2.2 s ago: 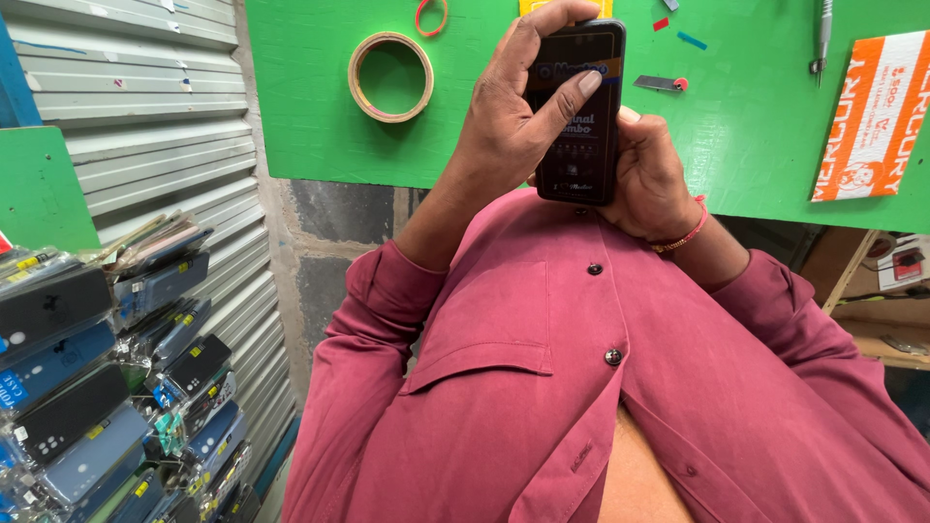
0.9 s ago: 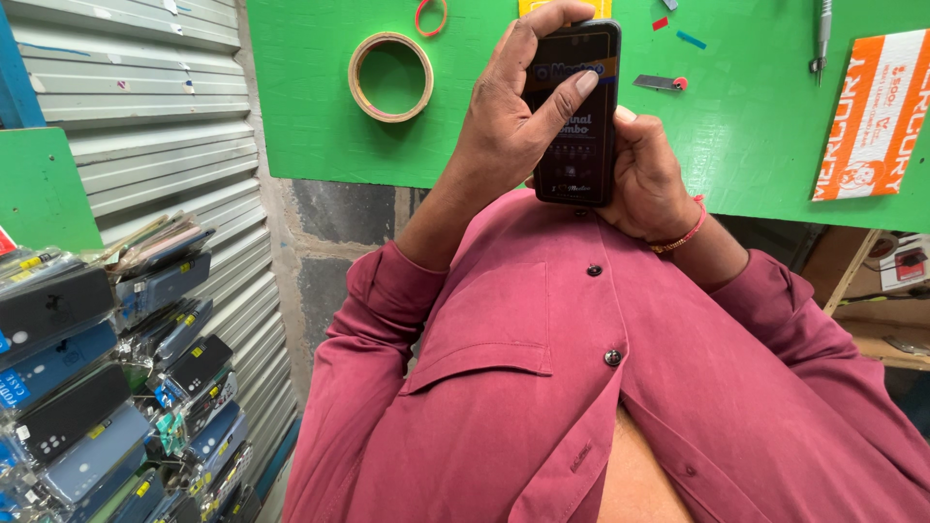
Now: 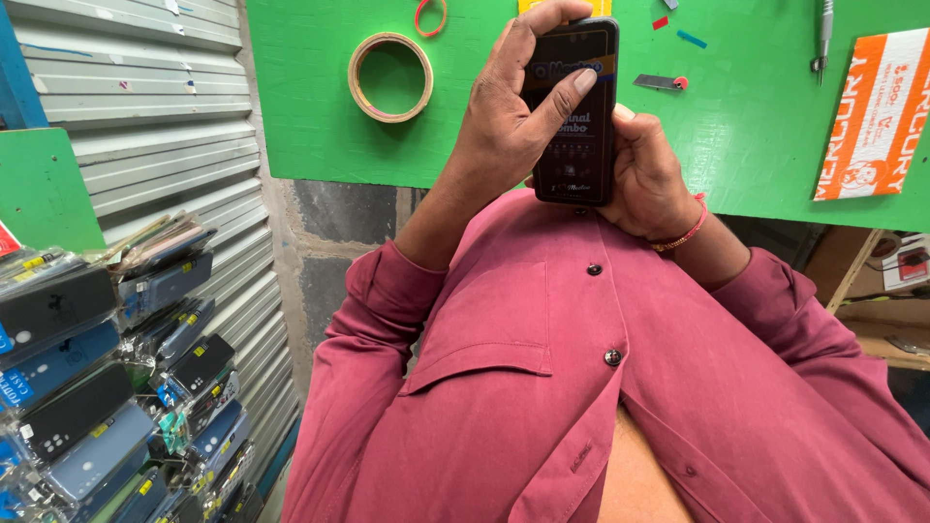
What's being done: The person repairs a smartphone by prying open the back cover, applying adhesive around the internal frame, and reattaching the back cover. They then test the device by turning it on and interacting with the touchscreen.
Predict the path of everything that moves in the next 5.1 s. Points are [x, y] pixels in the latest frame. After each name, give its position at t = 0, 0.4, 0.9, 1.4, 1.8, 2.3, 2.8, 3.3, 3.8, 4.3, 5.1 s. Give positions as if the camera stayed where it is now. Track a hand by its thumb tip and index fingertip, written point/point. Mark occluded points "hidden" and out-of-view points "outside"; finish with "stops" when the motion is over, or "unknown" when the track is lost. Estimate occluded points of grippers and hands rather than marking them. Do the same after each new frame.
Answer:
smartphone: [575, 112] [575, 112] [575, 112] [576, 111] [576, 110] [576, 107] [576, 107] [576, 107] [574, 108] [572, 96] [593, 84]
left hand: [587, 78]/[573, 22] [588, 77]/[573, 24] [588, 78]/[574, 22] [589, 76]/[574, 23] [589, 74]/[577, 22] [588, 71]/[573, 18] [587, 72]/[575, 21] [587, 72]/[575, 21] [585, 73]/[573, 17] [553, 50]/outside [549, 58]/[543, 4]
right hand: [623, 105]/[551, 108] [623, 105]/[554, 106] [623, 105]/[554, 108] [623, 104]/[553, 109] [623, 102]/[555, 105] [623, 100]/[555, 102] [622, 100]/[554, 102] [622, 100]/[554, 102] [622, 101]/[549, 102] [591, 114]/[576, 80] [612, 96]/[591, 65]

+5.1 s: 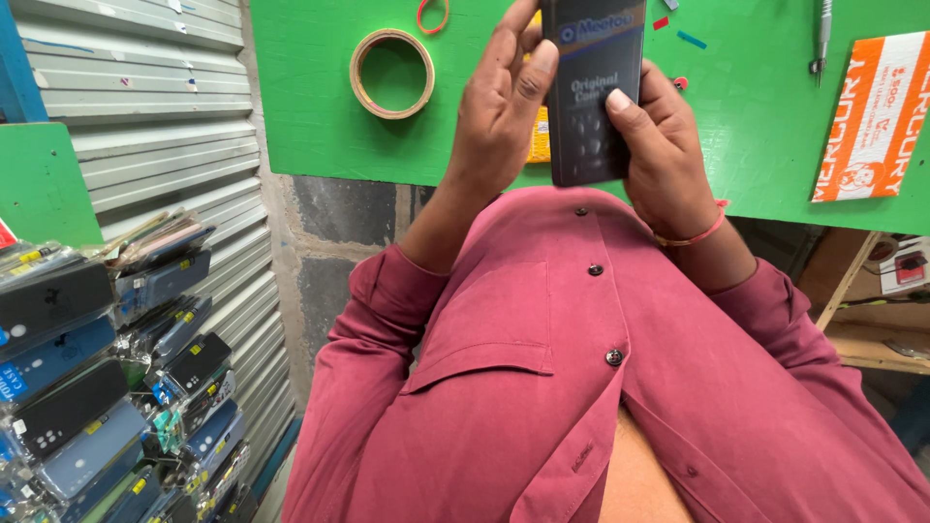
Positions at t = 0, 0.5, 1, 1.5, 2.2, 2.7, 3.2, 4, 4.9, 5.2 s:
smartphone: [593, 84] [519, 84] [528, 90] [538, 91] [535, 94] [561, 107] [590, 105] [588, 111] [576, 119] [579, 120]
phone back cover: hidden [533, 85] [534, 93] [546, 103] [723, 53] [745, 66] stops
left hand: [549, 59]/[544, 5] [484, 36]/[561, 18] [488, 40]/[536, 15] [520, 43]/[538, 22] [480, 49]/[569, 30] [493, 54]/[605, 36] [529, 65]/[599, 7] [595, 82]/[584, 49] [583, 48]/[571, 41] [583, 48]/[576, 34]
right hand: [612, 97]/[591, 66] [556, 159]/[549, 97] [547, 179]/[546, 106] [573, 172]/[559, 92] [749, 116]/[748, 69] [805, 112]/[802, 115] [617, 131]/[609, 99] [617, 134]/[605, 96] [612, 138]/[590, 106] [614, 137]/[589, 106]

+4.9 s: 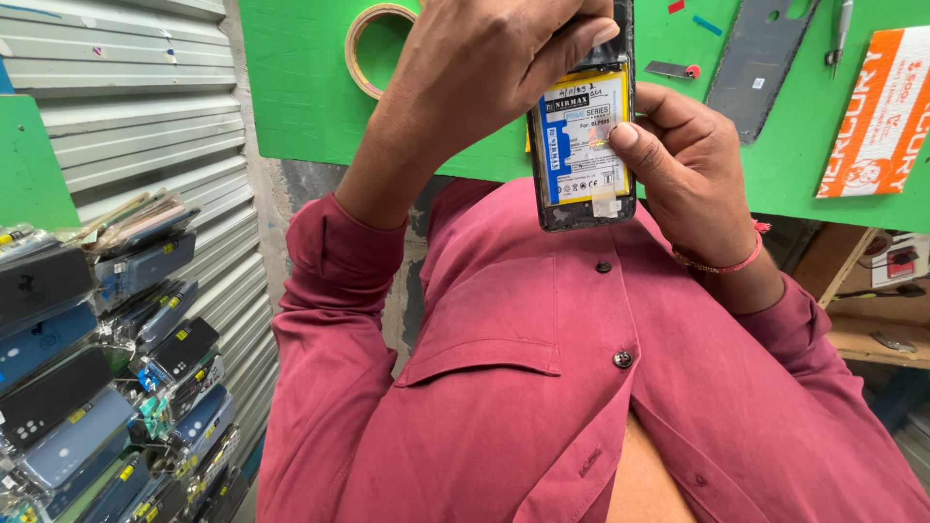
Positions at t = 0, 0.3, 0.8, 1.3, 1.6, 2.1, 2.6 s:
right hand: [619, 127]/[597, 92] [622, 126]/[596, 92] [620, 143]/[606, 99] [619, 146]/[603, 105] [618, 148]/[602, 110] [633, 151]/[606, 104] [631, 150]/[606, 105]

